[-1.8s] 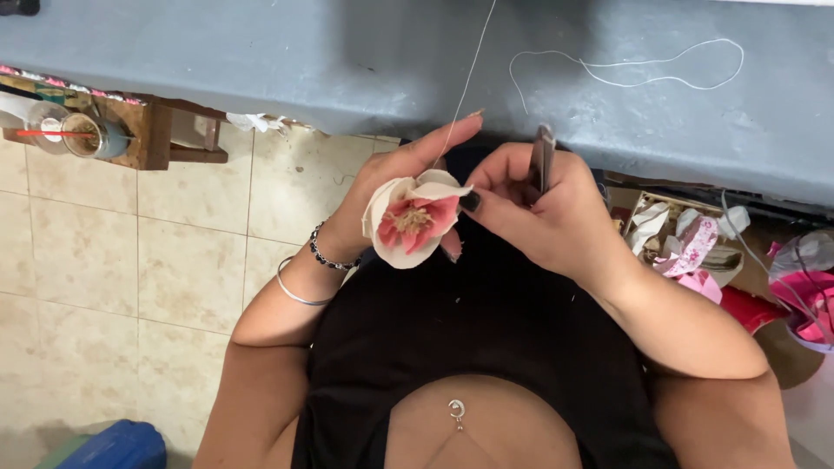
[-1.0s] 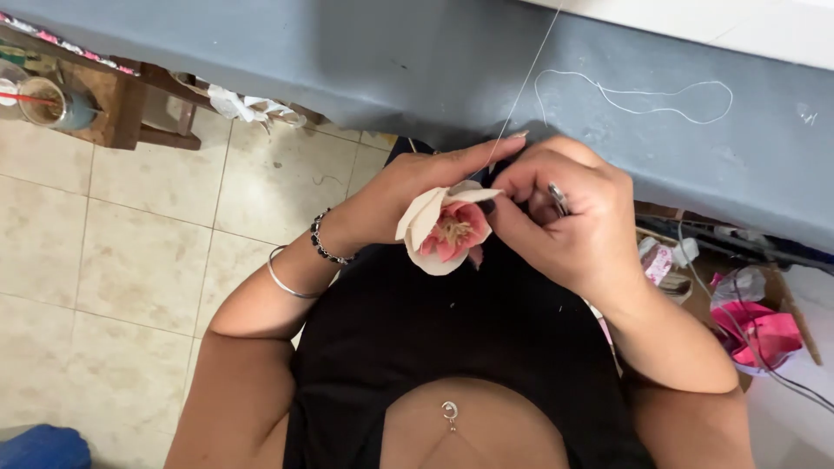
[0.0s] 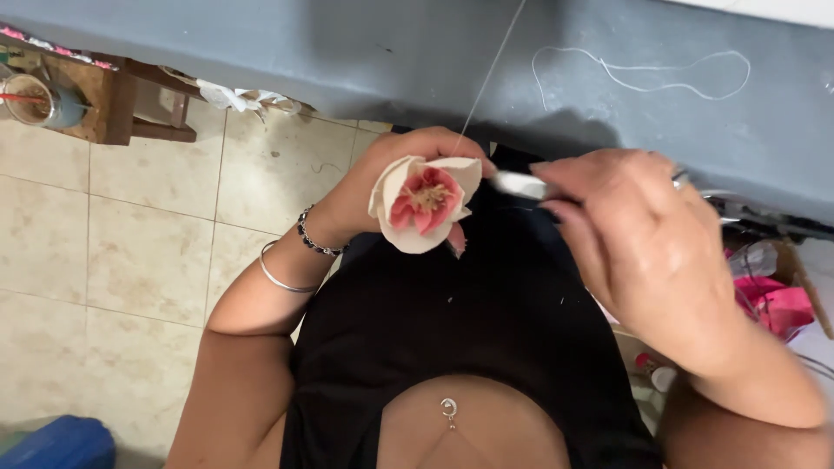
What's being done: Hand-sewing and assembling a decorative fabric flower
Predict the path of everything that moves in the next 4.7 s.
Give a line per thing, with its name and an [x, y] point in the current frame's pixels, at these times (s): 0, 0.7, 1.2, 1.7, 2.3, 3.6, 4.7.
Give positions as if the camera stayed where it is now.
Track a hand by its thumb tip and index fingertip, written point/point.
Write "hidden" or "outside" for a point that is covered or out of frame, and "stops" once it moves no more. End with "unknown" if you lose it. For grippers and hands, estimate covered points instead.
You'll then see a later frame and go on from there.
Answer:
cream and pink fabric flower on a stick: [421, 203] [433, 210] [426, 197] [413, 187] [466, 173] [487, 155] [515, 170]
metal scissors: [532, 188] [702, 240] [558, 193] [705, 78] [804, 109] stops
white binding thread: [493, 68] [503, 86] [510, 64] [472, 100] [515, 64] [490, 36] [511, 48]
left hand: [463, 237]/[483, 169] [482, 235]/[490, 196] [472, 257]/[487, 160] [406, 249]/[483, 151] [457, 224]/[461, 202] [454, 190]/[461, 163] [463, 185]/[477, 160]
right hand: [556, 199]/[552, 167] [503, 215]/[498, 199] [608, 210]/[576, 182] [679, 130]/[684, 123] [470, 202]/[482, 197] [483, 177]/[508, 181] [501, 212]/[546, 114]

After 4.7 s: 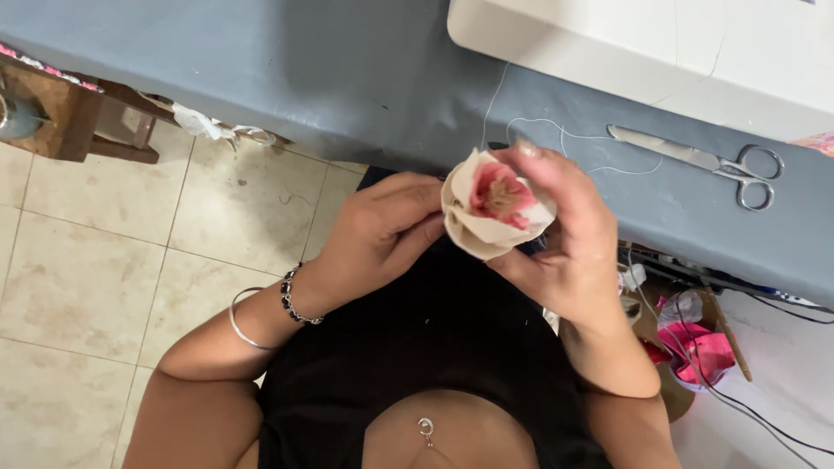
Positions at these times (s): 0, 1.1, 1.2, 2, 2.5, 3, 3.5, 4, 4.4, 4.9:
cream and pink fabric flower on a stick: [493, 205] [502, 192] [488, 201] [462, 109] [526, 230] [528, 236] [517, 221] [527, 150] [554, 231] [513, 247]
white binding thread: [493, 104] [481, 98] [491, 106] [491, 165] [494, 305] [539, 244] [529, 224] [519, 203] stops
left hand: [446, 215]/[460, 194] [432, 208]/[445, 199] [421, 212]/[424, 192] [400, 163]/[409, 130] [464, 258]/[469, 230] [455, 267]/[459, 241] [475, 215]/[470, 217] [458, 191]/[451, 161] [481, 251]/[490, 219] [482, 229]/[466, 217]
right hand: [480, 240]/[521, 160] [516, 240]/[577, 165] [555, 206]/[585, 158] [526, 192]/[523, 175] [522, 371]/[518, 347] [587, 269]/[584, 259] [597, 176]/[620, 251] [549, 240]/[548, 247] [549, 195]/[562, 191] [575, 205]/[544, 226]

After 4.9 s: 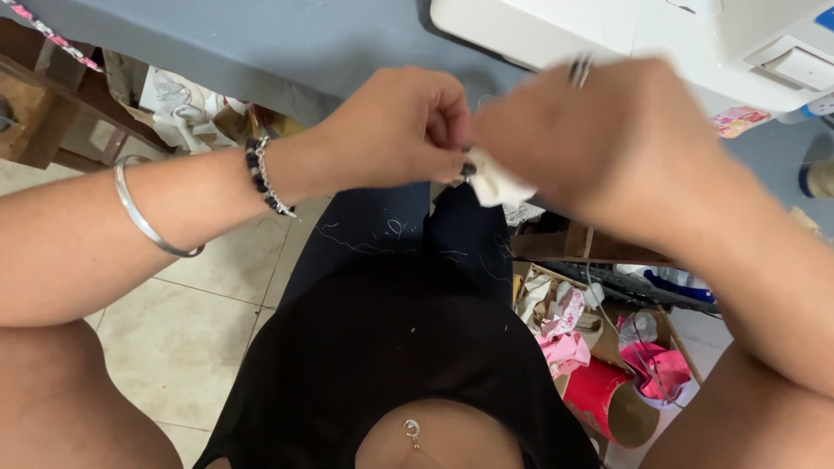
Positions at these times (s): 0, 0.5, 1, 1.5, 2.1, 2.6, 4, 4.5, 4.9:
cream and pink fabric flower on a stick: [495, 180] [523, 85] [561, 116] [540, 55] [549, 164] [518, 80] [458, 186] [464, 185] [445, 174]
white binding thread: [499, 147] [498, 150] hidden hidden hidden [510, 150] [528, 76] [532, 91] [532, 77]
left hand: [468, 168]/[455, 152] [468, 111]/[473, 87] [492, 132]/[503, 111] [476, 103]/[491, 74] [489, 165]/[495, 131] [457, 99]/[463, 83] [410, 177]/[429, 154] [428, 191]/[429, 137] [407, 167]/[411, 143]
right hand: [546, 127]/[522, 147] [524, 177]/[527, 176] [534, 141]/[538, 119] [534, 116]/[523, 115] [519, 71]/[531, 68] [500, 156]/[546, 157] [478, 197]/[472, 159] [477, 195]/[479, 179] [453, 235]/[479, 165]

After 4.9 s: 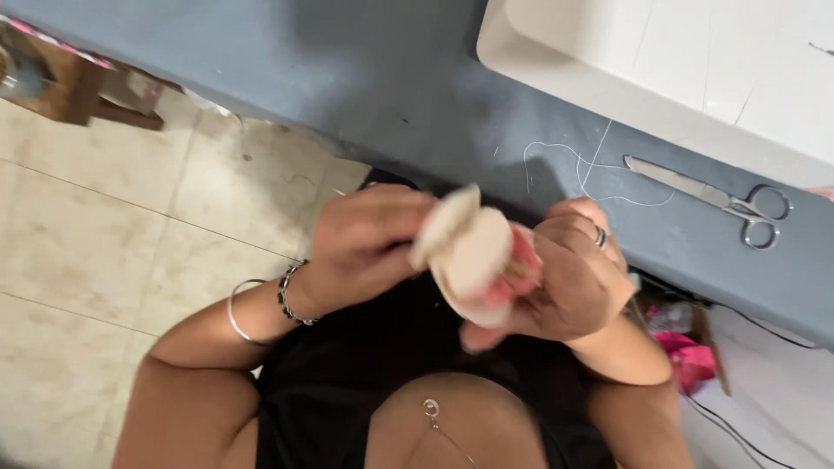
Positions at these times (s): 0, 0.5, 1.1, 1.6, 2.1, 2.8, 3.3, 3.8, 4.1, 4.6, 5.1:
cream and pink fabric flower on a stick: [474, 258] [399, 139] [426, 143] [433, 141] [446, 136] [449, 101] [459, 92] [474, 103] [485, 102] [479, 115] [466, 123]
white binding thread: [597, 154] [564, 153] [583, 116] [574, 117] [571, 108] [518, 156] [485, 186] hidden hidden hidden hidden
left hand: [432, 250]/[440, 216] [407, 205]/[418, 167] [418, 197]/[434, 192] [423, 198]/[434, 186] [434, 192]/[447, 188] [437, 169]/[449, 159] [446, 165]/[457, 160] [454, 167]/[471, 158] [463, 174]/[480, 149] [456, 183]/[465, 161] [449, 191]/[449, 187]
right hand: [475, 336]/[517, 242] [502, 241]/[488, 217] [488, 199]/[496, 207] [488, 193]/[494, 193] [518, 169]/[506, 194] [517, 146]/[492, 165] [517, 132]/[516, 134] [529, 148]/[512, 171] [532, 155]/[535, 146] [498, 177]/[520, 173] [488, 200]/[508, 194]

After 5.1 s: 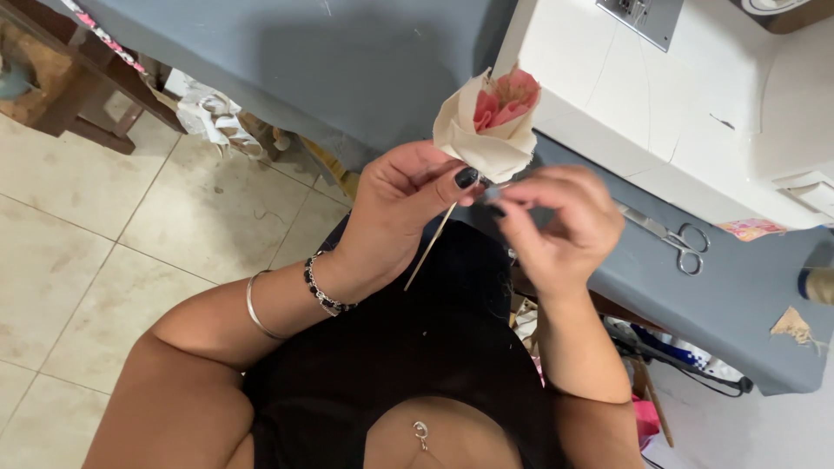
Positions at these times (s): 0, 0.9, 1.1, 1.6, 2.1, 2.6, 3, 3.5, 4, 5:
cream and pink fabric flower on a stick: [487, 125] [501, 140] [499, 131] [504, 138] [507, 142] [500, 131] [503, 134] [504, 127] [518, 125] [513, 124]
left hand: [468, 179]/[467, 177] [464, 186]/[463, 151] [465, 180]/[466, 151] [472, 186]/[475, 155] [471, 184]/[474, 153] [469, 179]/[471, 150] [468, 181]/[476, 160] [470, 185]/[464, 148] [483, 171]/[475, 154] [481, 167]/[470, 155]
right hand: [495, 192]/[511, 189] [514, 179]/[525, 180] [492, 201]/[500, 211] [507, 181]/[520, 197] [510, 190]/[529, 197] [468, 240]/[479, 230] [521, 179]/[529, 175] [512, 165]/[525, 168] [513, 173]/[533, 171] [511, 177]/[507, 181]

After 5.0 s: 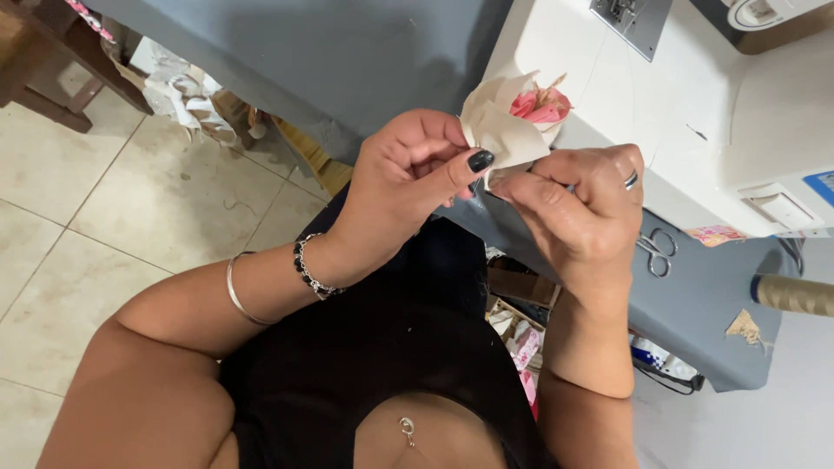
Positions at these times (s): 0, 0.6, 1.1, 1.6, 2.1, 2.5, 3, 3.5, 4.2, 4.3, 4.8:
cream and pink fabric flower on a stick: [512, 121] [513, 115] [529, 118] [537, 144] [527, 160] [535, 135] [512, 102] [501, 97] [487, 93] [498, 110] [513, 129]
white binding thread: hidden hidden hidden hidden hidden hidden [504, 173] [544, 157] [478, 168] [502, 173] [492, 186]
left hand: [479, 162]/[468, 149] [473, 160]/[466, 145] [474, 167]/[478, 146] [491, 188]/[499, 161] [482, 185]/[490, 173] [477, 177]/[481, 158] [464, 147]/[467, 129] [450, 145]/[456, 125] [441, 144]/[444, 123] [449, 155]/[453, 131] [452, 174]/[461, 148]
right hand: [507, 174]/[503, 178] [504, 155]/[519, 155] [519, 161]/[576, 104] [528, 173]/[545, 136] [523, 189]/[532, 159] [487, 213]/[503, 165] [553, 196]/[535, 197] [635, 170]/[619, 176] [515, 189]/[536, 206] [537, 183]/[552, 225] [524, 177]/[525, 197]

